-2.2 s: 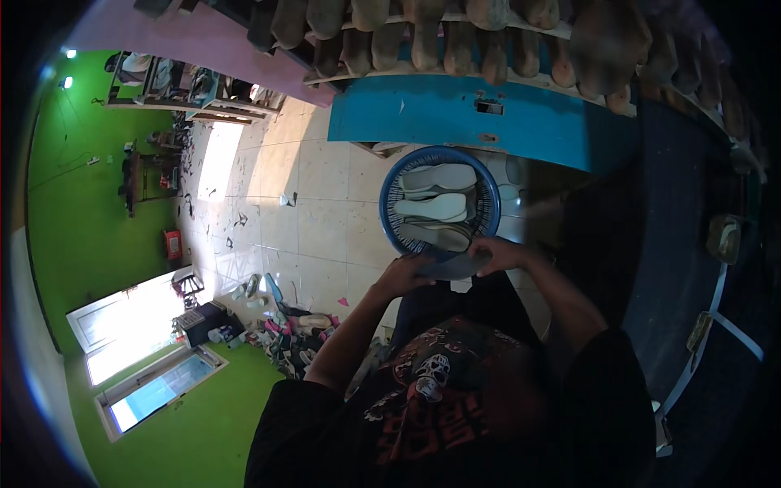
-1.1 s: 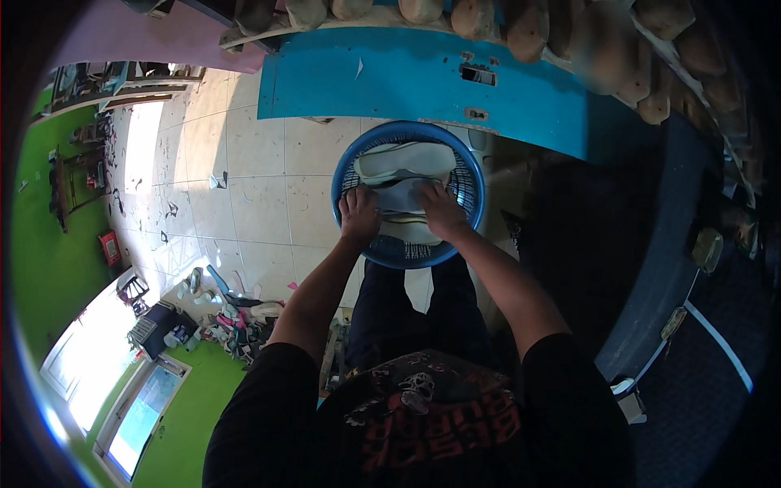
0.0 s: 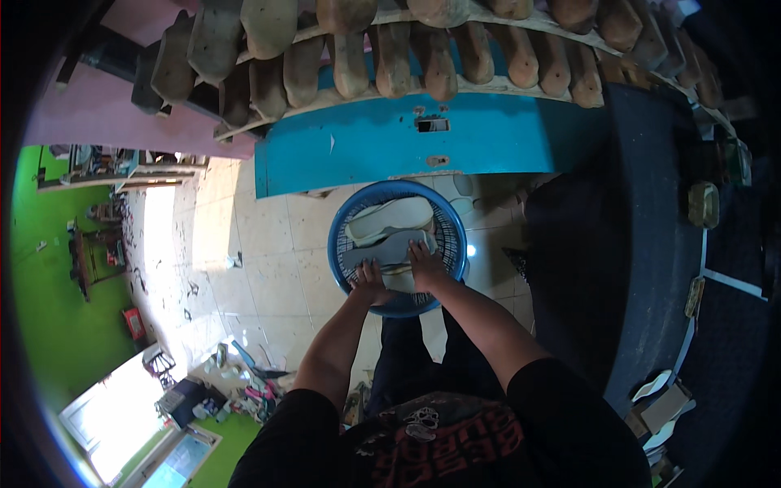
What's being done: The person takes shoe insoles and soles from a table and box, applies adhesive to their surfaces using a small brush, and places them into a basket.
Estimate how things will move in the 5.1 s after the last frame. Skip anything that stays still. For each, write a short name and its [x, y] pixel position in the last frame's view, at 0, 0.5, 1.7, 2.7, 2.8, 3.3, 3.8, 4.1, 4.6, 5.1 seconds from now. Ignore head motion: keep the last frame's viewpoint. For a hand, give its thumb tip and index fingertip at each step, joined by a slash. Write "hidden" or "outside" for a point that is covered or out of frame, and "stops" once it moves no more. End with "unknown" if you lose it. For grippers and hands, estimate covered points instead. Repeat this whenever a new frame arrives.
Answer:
white insole with tan heel patch: hidden hidden [639, 363] [628, 369] [625, 364] [617, 354] [615, 341] [621, 330] [630, 327] [617, 353]
cream white shoe sole: hidden hidden hidden hidden hidden hidden hidden [642, 369] [643, 384] [649, 387]
left hand: [398, 295]/[373, 259] [363, 287]/[365, 272] [419, 303]/[425, 291] [560, 325]/[593, 279] [558, 320]/[592, 283] [627, 327]/[628, 296] [628, 386]/[646, 364] [627, 389]/[647, 372] [651, 379]/[648, 372] [659, 388]/[638, 398]
right hand: [418, 282]/[411, 247] [439, 303]/[441, 279] [490, 346]/[491, 338] [644, 386]/[651, 386] [643, 386]/[646, 393] [636, 375]/[643, 392] [638, 378]/[634, 375] [632, 381]/[632, 378] [631, 389]/[633, 396] [657, 409]/[658, 388]

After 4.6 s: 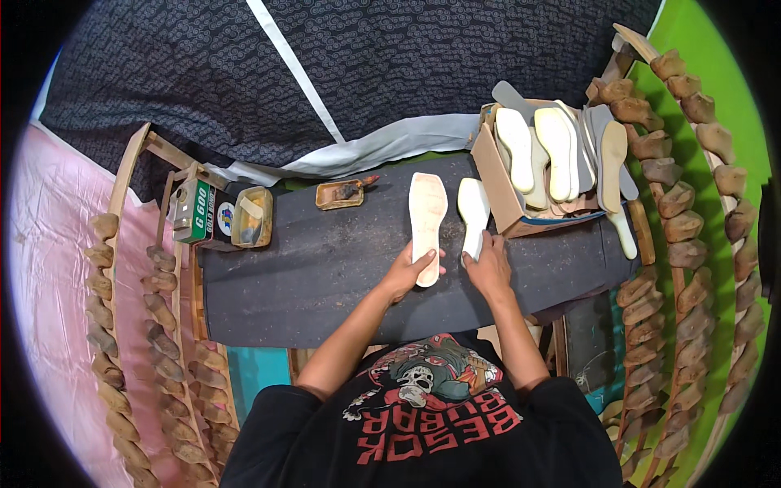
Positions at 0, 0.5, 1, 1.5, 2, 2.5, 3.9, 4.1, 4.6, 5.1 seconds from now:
white insole with tan heel patch: [426, 228] [454, 243] [440, 256] [398, 276] [403, 272] [388, 270] [388, 267] [384, 261] [372, 252] [375, 255]
small glue brush: [356, 185] [356, 185] [356, 185] [356, 185] [365, 187] [351, 182] [334, 178] [315, 207] [297, 243] [297, 217]
left hand: [434, 252]/[436, 245] [427, 258]/[457, 271] [406, 264]/[447, 279] [361, 278]/[403, 282] [344, 271]/[380, 279] [321, 269]/[356, 275] [327, 268]/[356, 267] [323, 264]/[351, 262] [311, 258]/[340, 255] [312, 260]/[341, 258]
right hand: [468, 254]/[487, 233] [491, 205]/[466, 205] [481, 200]/[444, 188] [410, 209]/[383, 216] [378, 176]/[386, 176] [357, 167]/[363, 175] [350, 158]/[359, 165] [334, 185]/[341, 184] [321, 238]/[317, 230] [321, 217]/[318, 207]

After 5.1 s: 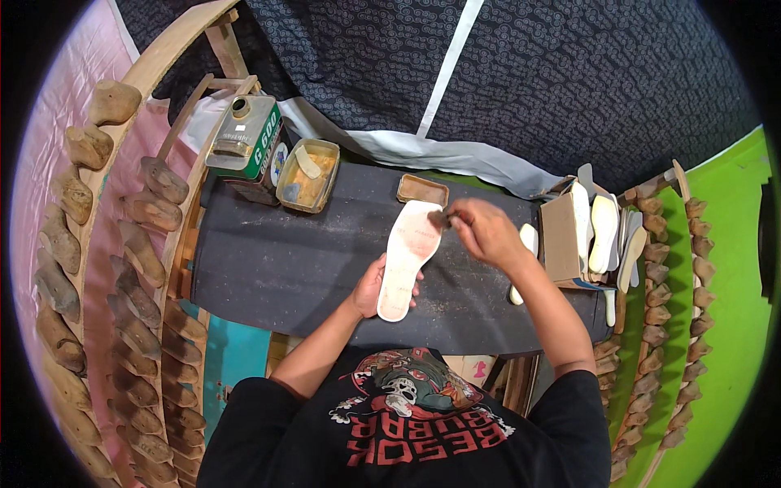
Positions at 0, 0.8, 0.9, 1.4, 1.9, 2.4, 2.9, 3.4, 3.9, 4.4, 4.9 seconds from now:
small glue brush: [448, 218] [423, 254] [425, 249] [410, 248] [421, 226] [443, 206] [459, 207] [460, 219] [434, 258] [430, 253] [447, 187]
left hand: [385, 253]/[418, 262] [389, 253]/[421, 264] [390, 254]/[423, 265] [388, 254]/[420, 265] [388, 253]/[420, 262] [386, 251]/[419, 259] [386, 244]/[419, 251] [389, 241]/[422, 249] [383, 242]/[417, 253] [382, 245]/[414, 253] [369, 251]/[402, 254]
right hand: [454, 224]/[455, 212] [431, 256]/[428, 244] [430, 250]/[428, 238] [419, 249]/[414, 237] [430, 233]/[426, 220] [449, 211]/[451, 202] [471, 205]/[471, 197] [468, 224]/[470, 214] [442, 261]/[442, 248] [439, 257]/[438, 243] [452, 181]/[454, 177]

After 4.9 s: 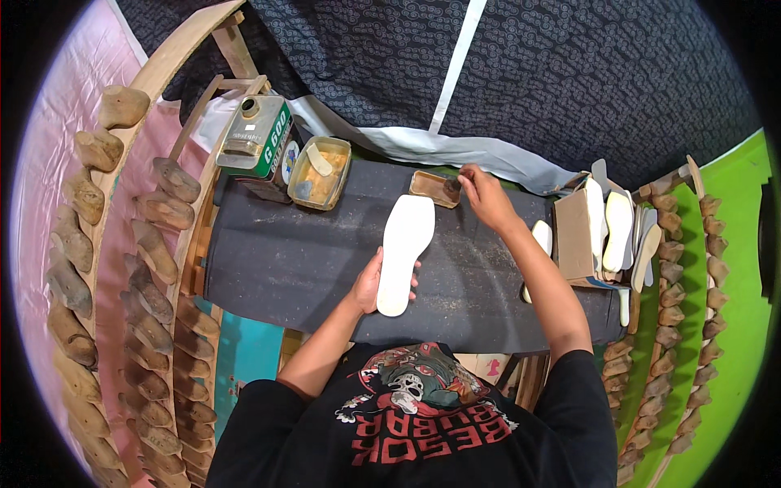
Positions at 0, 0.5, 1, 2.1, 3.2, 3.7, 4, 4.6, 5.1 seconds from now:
white insole with tan heel patch: [403, 253] [401, 235] [422, 198] [441, 215] [430, 206] [435, 211] [427, 207] [419, 204] [434, 220]
small glue brush: [459, 183] [471, 175] [454, 209] [468, 179] [434, 263] [454, 205] [443, 264] [442, 267] [475, 193]
left hand: [380, 247]/[414, 250] [382, 233]/[413, 231] [402, 191]/[435, 191] [419, 207]/[452, 209] [410, 197]/[443, 200] [412, 202]/[445, 204] [405, 196]/[440, 196] [399, 196]/[434, 194] [412, 213]/[445, 211]
right hand: [464, 177]/[466, 172] [475, 171]/[478, 168] [470, 212]/[469, 198] [478, 189]/[475, 175] [441, 271]/[438, 257] [464, 211]/[466, 198] [452, 265]/[451, 252] [451, 267]/[449, 256] [484, 195]/[485, 184]

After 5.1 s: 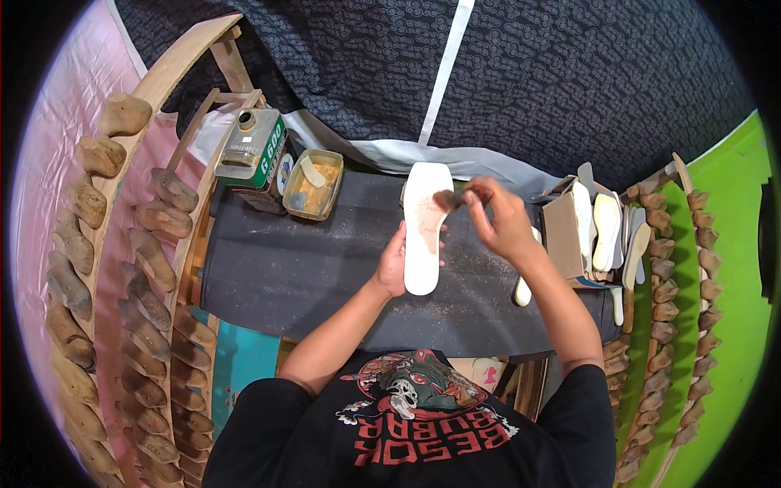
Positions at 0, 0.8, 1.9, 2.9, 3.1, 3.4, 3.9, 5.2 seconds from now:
small glue brush: [461, 198] [467, 197] [439, 212] [443, 218] [418, 282] [435, 232] [425, 274] [413, 281]
left hand: [402, 221]/[434, 218] [405, 227]/[439, 226] [406, 229]/[437, 234] [401, 226]/[433, 226] [400, 220]/[433, 219] [400, 223]/[434, 225] [397, 218]/[430, 215] [386, 222]/[417, 225]
right hand: [470, 199]/[471, 189] [478, 186]/[480, 180] [452, 214]/[447, 200] [455, 234]/[454, 216] [427, 290]/[422, 275] [442, 247]/[442, 228] [431, 282]/[427, 267] [421, 283]/[416, 270]

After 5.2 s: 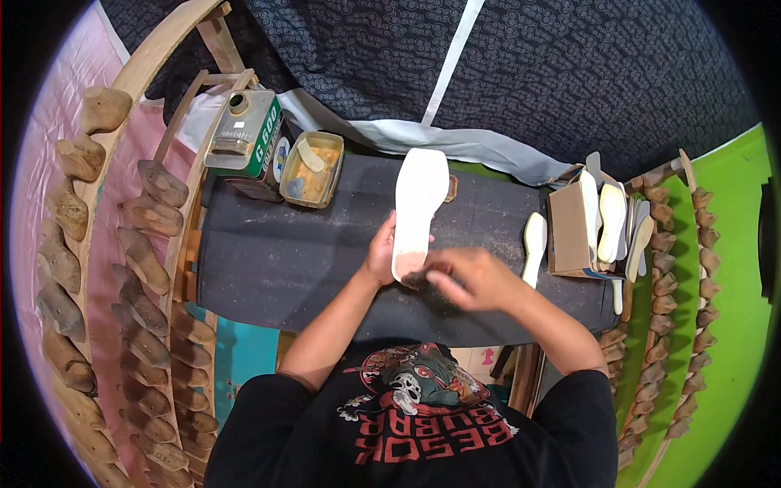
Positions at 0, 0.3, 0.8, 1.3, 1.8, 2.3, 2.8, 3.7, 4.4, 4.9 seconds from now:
white insole with tan heel patch: [416, 215] [383, 231] [381, 247] [438, 280] [470, 298] [404, 362] [340, 444] [360, 440] [364, 459] [348, 452]
small glue brush: [427, 278] [470, 171] [457, 188] stops
left hand: [393, 210]/[426, 213] [360, 227]/[392, 221] [359, 245]/[389, 242] [415, 271]/[442, 283] [440, 298]/[463, 303] [378, 381]/[396, 368] [340, 465]/[330, 449] [373, 457]/[353, 451] [378, 470]/[362, 468] [360, 464]/[343, 460]
right hand: [435, 280]/[430, 266] [485, 163]/[478, 167] [486, 183]/[481, 193] [520, 218]/[473, 223] [518, 226]/[480, 247] [415, 287]/[393, 321] [340, 432]/[338, 423] [370, 422]/[347, 422] [377, 447]/[355, 445] [364, 446]/[342, 442]

